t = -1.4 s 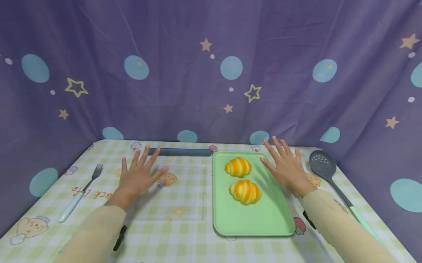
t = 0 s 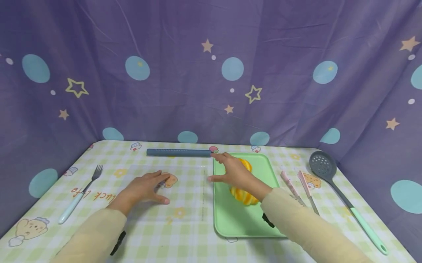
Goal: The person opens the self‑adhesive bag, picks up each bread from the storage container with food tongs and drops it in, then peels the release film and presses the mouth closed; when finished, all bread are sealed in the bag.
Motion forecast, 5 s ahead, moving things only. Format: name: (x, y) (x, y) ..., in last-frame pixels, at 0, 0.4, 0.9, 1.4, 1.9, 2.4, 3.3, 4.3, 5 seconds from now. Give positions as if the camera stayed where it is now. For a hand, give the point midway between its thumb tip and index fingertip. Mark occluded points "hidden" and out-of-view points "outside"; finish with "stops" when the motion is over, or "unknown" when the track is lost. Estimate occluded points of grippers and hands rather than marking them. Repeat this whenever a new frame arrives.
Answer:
left hand: (165, 189) (161, 188) (161, 188) (162, 188) (162, 188) (160, 187) (173, 185) (171, 184) (167, 179)
right hand: (204, 166) (197, 175) (192, 180) (191, 184) (193, 186) stops

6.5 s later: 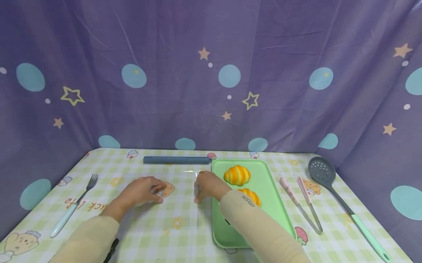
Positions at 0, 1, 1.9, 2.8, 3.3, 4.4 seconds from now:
left hand: (160, 195) (154, 188) (152, 181) stops
right hand: (190, 196) (191, 196) (192, 199) (207, 178) (236, 174) (292, 183)

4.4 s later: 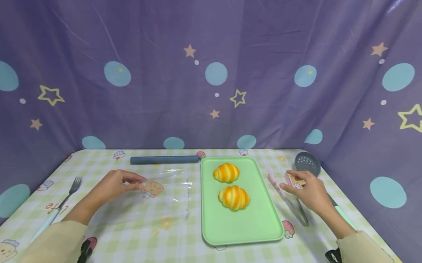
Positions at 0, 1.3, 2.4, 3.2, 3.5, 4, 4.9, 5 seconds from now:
pink-tipped food tongs: (289, 198) (289, 194) (291, 185) (258, 188) (256, 188) (256, 190) (252, 191) (252, 191)
right hand: (279, 179) (283, 192) (287, 186) (253, 192) (251, 191) (250, 192) stops

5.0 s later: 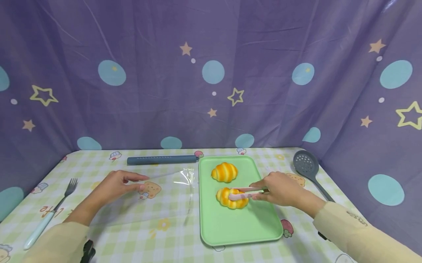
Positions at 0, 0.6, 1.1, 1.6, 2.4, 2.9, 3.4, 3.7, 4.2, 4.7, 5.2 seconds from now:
striped yellow croissant: (232, 198) (233, 197) (216, 190) (191, 186) (176, 188) (174, 191) (157, 194) (150, 194) (138, 200) stops
pink-tipped food tongs: (251, 192) (252, 194) (237, 186) (210, 181) (195, 182) (193, 185) (176, 186) (168, 186) (155, 190) (158, 188) (177, 184)
right hand: (247, 194) (247, 195) (233, 188) (207, 182) (192, 184) (190, 186) (175, 187) (166, 187) (155, 188) (157, 190) (175, 185)

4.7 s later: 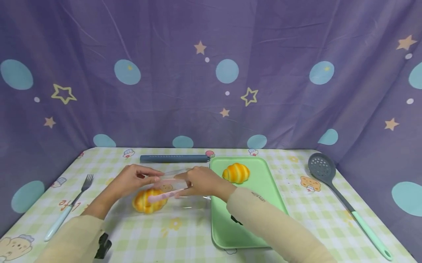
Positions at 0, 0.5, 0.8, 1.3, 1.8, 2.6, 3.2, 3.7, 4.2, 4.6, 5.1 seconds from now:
striped yellow croissant: (237, 173) (237, 173) (237, 173) (237, 173) (237, 173) (237, 173) (239, 173) (239, 174) (239, 173) (235, 174) (218, 184)
pink-tipped food tongs: (170, 187) (188, 184) (205, 182) (232, 175) (255, 168) (260, 168) (257, 169) (257, 170) (260, 171) (256, 176) (239, 187)
right hand: (169, 189) (187, 185) (203, 184) (230, 176) (252, 169) (257, 169) (255, 169) (255, 171) (256, 173) (254, 178) (237, 190)

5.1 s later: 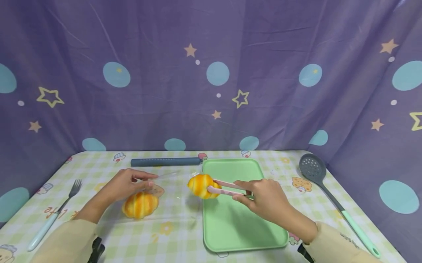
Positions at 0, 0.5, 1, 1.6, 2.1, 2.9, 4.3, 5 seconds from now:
striped yellow croissant: (204, 186) (184, 193) (171, 190) (167, 190) (165, 187) (162, 188) stops
pink-tipped food tongs: (231, 189) (209, 194) (195, 190) (186, 190) (184, 188) (182, 187) (178, 184) (194, 187)
right hand: (229, 192) (206, 197) (191, 193) (186, 193) (184, 191) (181, 189) (176, 185) (194, 188)

